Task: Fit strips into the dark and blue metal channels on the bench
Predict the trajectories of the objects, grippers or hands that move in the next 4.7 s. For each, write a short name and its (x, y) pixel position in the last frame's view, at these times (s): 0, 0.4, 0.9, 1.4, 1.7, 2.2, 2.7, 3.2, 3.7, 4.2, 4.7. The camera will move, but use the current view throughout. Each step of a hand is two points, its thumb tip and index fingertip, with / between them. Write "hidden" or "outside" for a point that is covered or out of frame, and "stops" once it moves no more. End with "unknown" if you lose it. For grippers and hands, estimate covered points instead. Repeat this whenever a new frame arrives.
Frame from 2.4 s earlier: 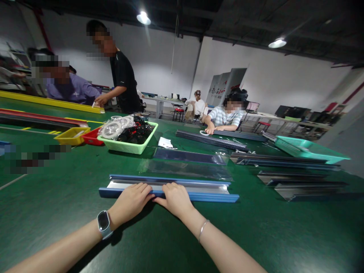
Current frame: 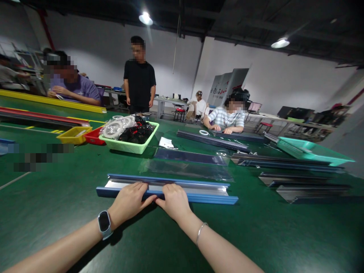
left hand: (154, 196)/(149, 190) (154, 196)/(147, 191) (153, 196)/(149, 190) (153, 196)/(149, 190) (152, 197)/(149, 191) (153, 197)/(149, 190) (154, 196)/(148, 191) (152, 195)/(147, 190) (152, 196)/(148, 190) (155, 197)/(152, 195) (161, 199)/(152, 194)
right hand: (157, 199)/(163, 194) (157, 199)/(163, 194) (156, 199)/(161, 193) (153, 199)/(158, 190) (153, 199)/(156, 190) (156, 198)/(157, 190) (156, 198)/(159, 190) (157, 200)/(163, 194) stops

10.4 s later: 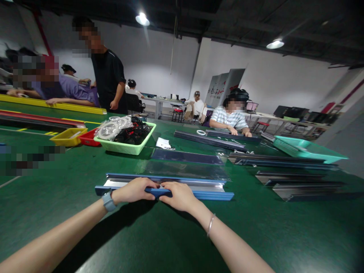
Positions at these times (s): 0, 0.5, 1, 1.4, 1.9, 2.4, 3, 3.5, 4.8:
right hand: (161, 198)/(161, 187) (161, 194)/(162, 189) (161, 195)/(165, 190) stops

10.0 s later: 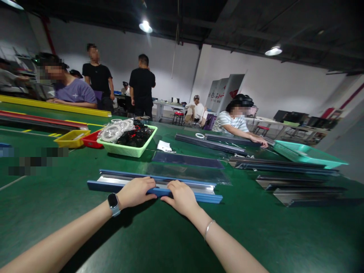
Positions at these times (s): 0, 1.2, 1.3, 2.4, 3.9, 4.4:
right hand: (162, 199)/(168, 190) (163, 197)/(169, 190) (163, 197)/(169, 191) (164, 197)/(163, 187) (164, 197)/(162, 192) (164, 198)/(161, 193)

